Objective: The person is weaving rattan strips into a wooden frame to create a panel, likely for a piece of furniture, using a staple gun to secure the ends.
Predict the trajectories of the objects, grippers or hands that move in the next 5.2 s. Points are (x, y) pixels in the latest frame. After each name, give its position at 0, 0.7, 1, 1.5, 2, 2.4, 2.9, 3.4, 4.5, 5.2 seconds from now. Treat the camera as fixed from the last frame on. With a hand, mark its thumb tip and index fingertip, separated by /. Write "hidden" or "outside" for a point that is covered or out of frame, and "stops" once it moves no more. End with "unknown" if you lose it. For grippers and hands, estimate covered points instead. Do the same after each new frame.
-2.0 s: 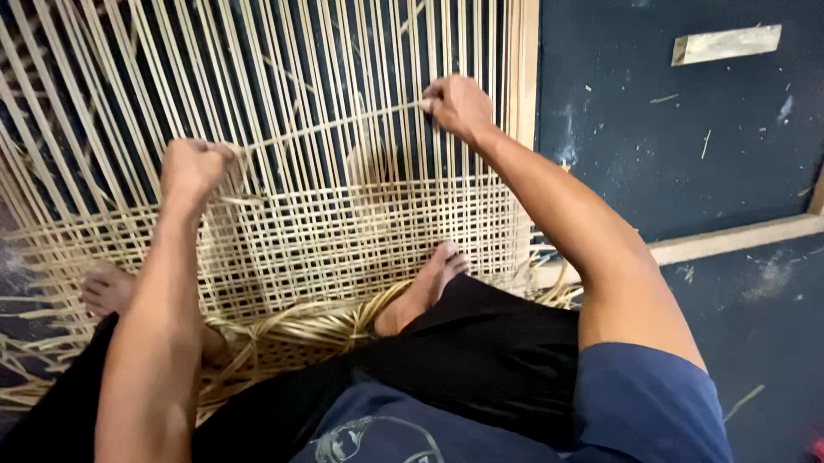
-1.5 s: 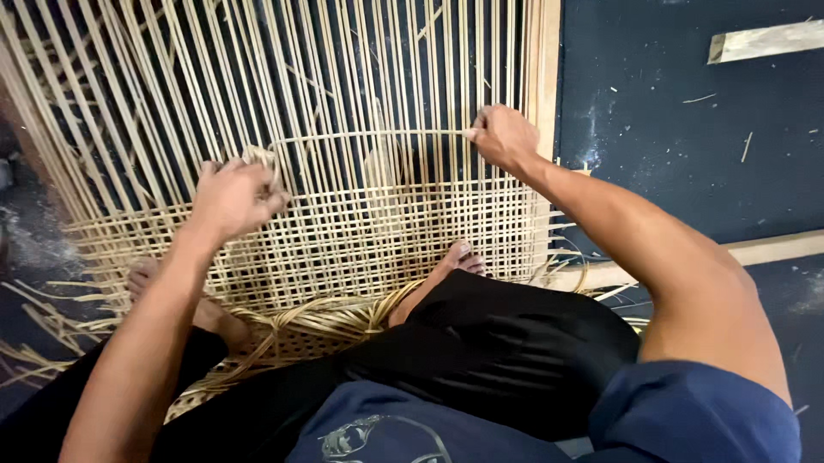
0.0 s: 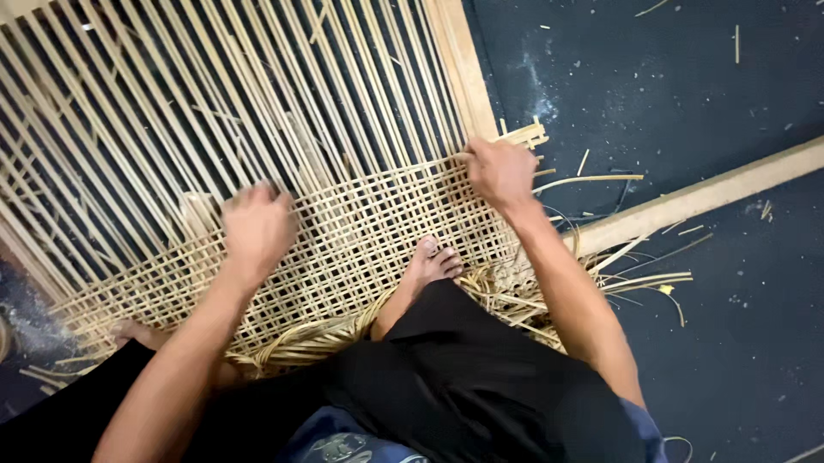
thin rattan strip: (376, 176) (371, 150) (369, 149) (378, 140) (390, 131) (395, 124) (403, 118) (396, 121) (413, 120) (410, 120)
left hand: (290, 216)/(286, 204) (360, 171)/(362, 175) (361, 171)/(365, 176) (367, 166)/(367, 172) (379, 155)/(376, 161) (378, 144)/(379, 151) (383, 141)/(379, 145) (372, 154)/(374, 153) (382, 152)/(382, 153) (386, 152)/(383, 156)
right hand: (460, 157)/(471, 161) (378, 130)/(381, 125) (374, 130)/(377, 120) (391, 120)/(391, 115) (407, 114)/(409, 102) (417, 112)/(415, 107) (425, 103)/(422, 100) (425, 94)/(431, 85) (454, 95)/(453, 96) (444, 100)/(469, 83)

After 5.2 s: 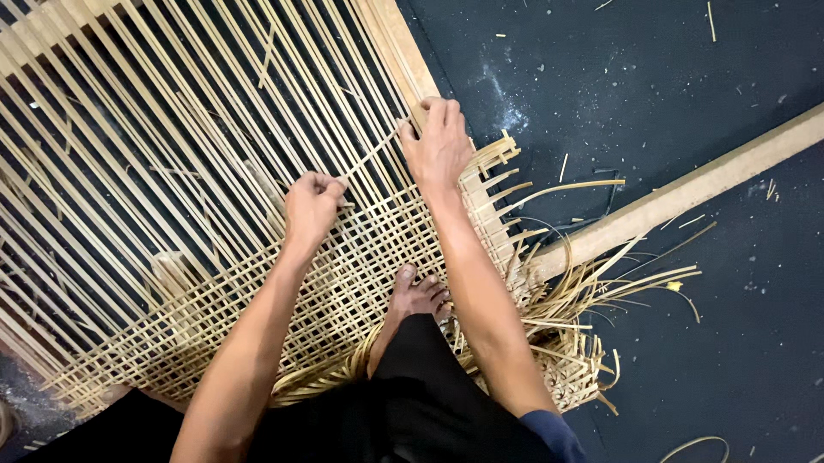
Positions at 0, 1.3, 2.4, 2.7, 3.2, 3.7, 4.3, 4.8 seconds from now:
thin rattan strip: (369, 154) (443, 145) (419, 159) (422, 159) (423, 149) (440, 145) (396, 181) (314, 235)
left hand: (348, 192)/(347, 195) (470, 167)/(460, 145) (444, 157)/(438, 151) (444, 157)/(440, 150) (442, 153)/(439, 145) (430, 171)/(440, 149) (341, 251)/(341, 239) (100, 398)/(112, 372)
right hand: (404, 128)/(425, 109) (469, 134)/(483, 140) (441, 149)/(442, 146) (446, 149)/(443, 147) (467, 147)/(455, 134) (492, 127)/(490, 132) (453, 153)/(455, 152) (289, 265)/(291, 260)

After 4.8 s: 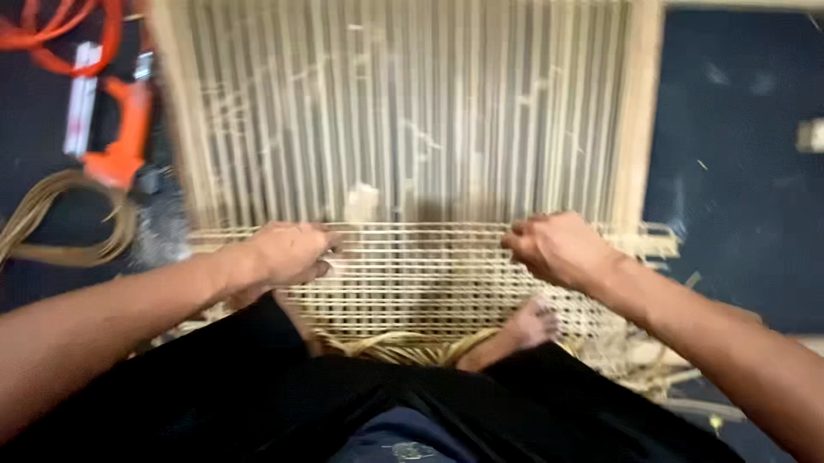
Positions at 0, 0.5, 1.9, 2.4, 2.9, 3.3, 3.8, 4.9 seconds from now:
thin rattan strip: (418, 226) (464, 219) (464, 219) (464, 219) (537, 205) (526, 205) (526, 209) (565, 219)
orange pneumatic staple gun: (113, 122) (51, 100) (624, 317) (610, 331) (619, 324) stops
left hand: (328, 275)/(332, 259) (149, 136)/(125, 118) (631, 359)/(630, 334) (610, 276)/(604, 274) (614, 237)/(624, 222) (614, 237)/(622, 226) (610, 238)/(619, 235) (644, 232)/(607, 217)
right hand: (519, 250)/(523, 248) (219, 217)/(223, 216) (624, 335)/(605, 328) (611, 375)/(593, 389) (667, 223)/(664, 220) (653, 224)/(652, 222) (649, 224)/(646, 230) (674, 243)/(675, 229)

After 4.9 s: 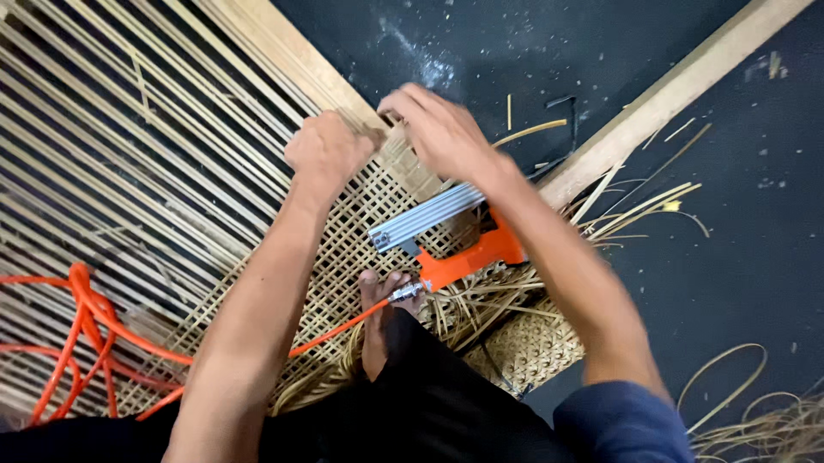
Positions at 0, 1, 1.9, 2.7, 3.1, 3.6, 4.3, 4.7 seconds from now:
thin rattan strip: (379, 132) (405, 122) (353, 177) (359, 176) (355, 173) (296, 225) stops
orange pneumatic staple gun: (451, 239) (449, 229) (418, 178) (400, 180) (415, 175) (384, 240) (19, 399) outside
left hand: (383, 130)/(343, 144) (362, 142)/(353, 154) (362, 142)/(354, 146) (360, 142)/(356, 145) (346, 144)/(345, 147) (281, 294)/(294, 298) (56, 458)/(87, 434) outside
right hand: (408, 125)/(384, 115) (472, 243)/(473, 254) (419, 167)/(421, 209) (378, 161)/(393, 192) (396, 162)/(408, 169) (402, 252)/(407, 258) (228, 428)/(218, 365) outside/(46, 457)

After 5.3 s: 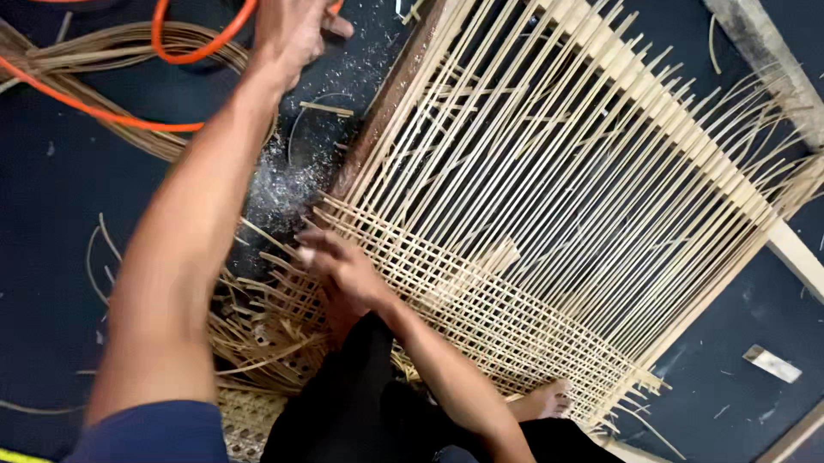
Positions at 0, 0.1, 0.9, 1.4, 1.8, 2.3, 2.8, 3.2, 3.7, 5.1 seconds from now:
thin rattan strip: hidden hidden hidden hidden hidden (247, 174) (349, 257) (322, 152) (314, 147) (340, 208)
left hand: outside outside/(340, 20) (247, 156)/(239, 151) (224, 149)/(227, 141) (233, 168)/(230, 169) (252, 179)/(239, 175) (329, 289)/(331, 265) (267, 123)/(274, 128) (83, 84)/(91, 88) (325, 215)/(329, 218)
right hand: (303, 254)/(296, 234) (312, 267)/(302, 248) (319, 270)/(310, 249) (327, 263)/(316, 240) (319, 270)/(315, 254) (321, 264)/(319, 233) (356, 247)/(364, 219) (454, 208)/(445, 209) (429, 203)/(421, 202) (366, 228)/(353, 213)

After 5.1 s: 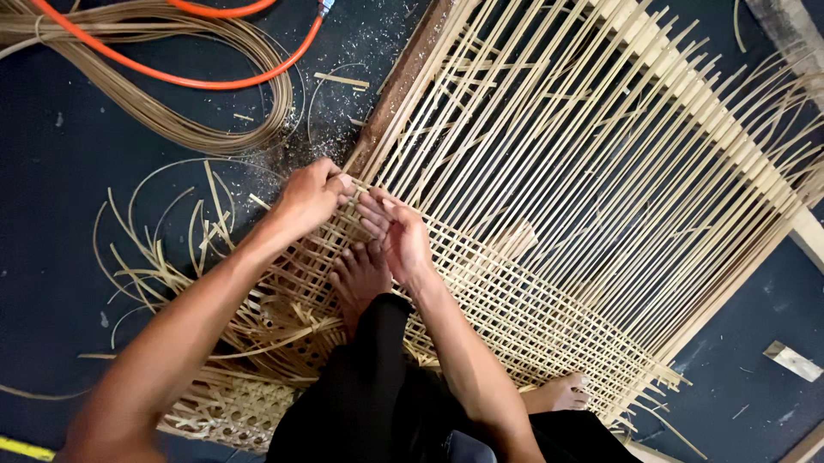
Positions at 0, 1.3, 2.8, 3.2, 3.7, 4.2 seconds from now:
thin rattan strip: (358, 184) (380, 128) (392, 134) (378, 127) (386, 133) (396, 137)
left hand: (342, 189)/(346, 195) (357, 114)/(357, 122) (376, 139)/(380, 132) (340, 123)/(341, 125) stops
right hand: (384, 204)/(370, 190) (377, 161)/(398, 129) (405, 146)/(404, 149) (415, 144)/(419, 143) (429, 151)/(434, 153) (443, 157)/(450, 157)

